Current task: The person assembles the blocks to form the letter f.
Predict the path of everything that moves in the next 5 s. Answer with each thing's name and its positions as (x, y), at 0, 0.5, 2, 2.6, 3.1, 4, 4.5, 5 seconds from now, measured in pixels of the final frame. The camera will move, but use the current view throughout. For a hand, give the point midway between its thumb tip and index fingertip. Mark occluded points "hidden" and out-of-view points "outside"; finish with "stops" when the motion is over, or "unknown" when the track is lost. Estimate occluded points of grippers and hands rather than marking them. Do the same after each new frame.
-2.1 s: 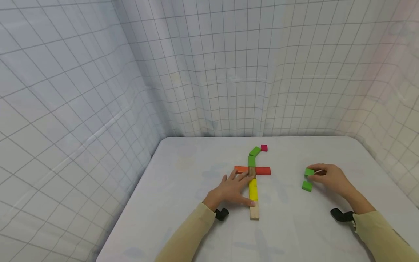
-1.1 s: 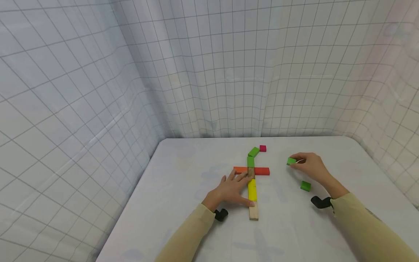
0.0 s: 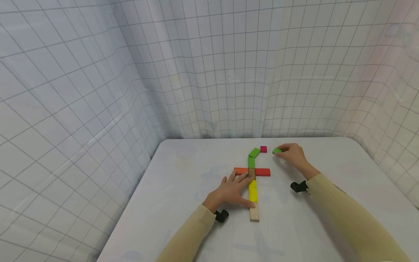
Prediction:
right hand: (270, 152) (267, 151) (264, 153) (264, 153) (264, 152) (281, 156) (291, 162) (297, 172)

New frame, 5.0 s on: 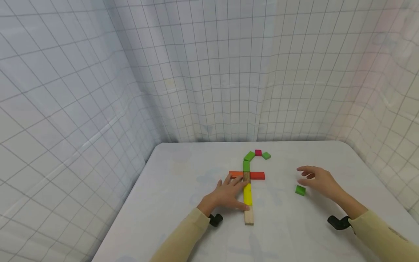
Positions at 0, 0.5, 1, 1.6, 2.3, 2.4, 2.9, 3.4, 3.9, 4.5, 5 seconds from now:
small green square block: (301, 190) (301, 190) (300, 189) (300, 189) (300, 190) (300, 190) (299, 188) (294, 182) (289, 177) (282, 171) (276, 165)
right hand: (290, 175) (290, 187) (290, 191) (290, 191) (290, 191) (290, 192) (289, 189) (284, 183) (280, 178) (273, 171) (267, 166)

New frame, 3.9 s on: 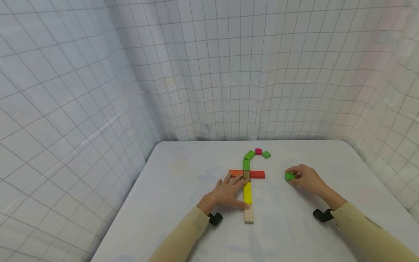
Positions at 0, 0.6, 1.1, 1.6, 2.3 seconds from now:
small green square block: (289, 176) (283, 170) (277, 165) (273, 162) (271, 160)
right hand: (280, 177) (274, 170) (268, 165) (265, 163) (264, 161)

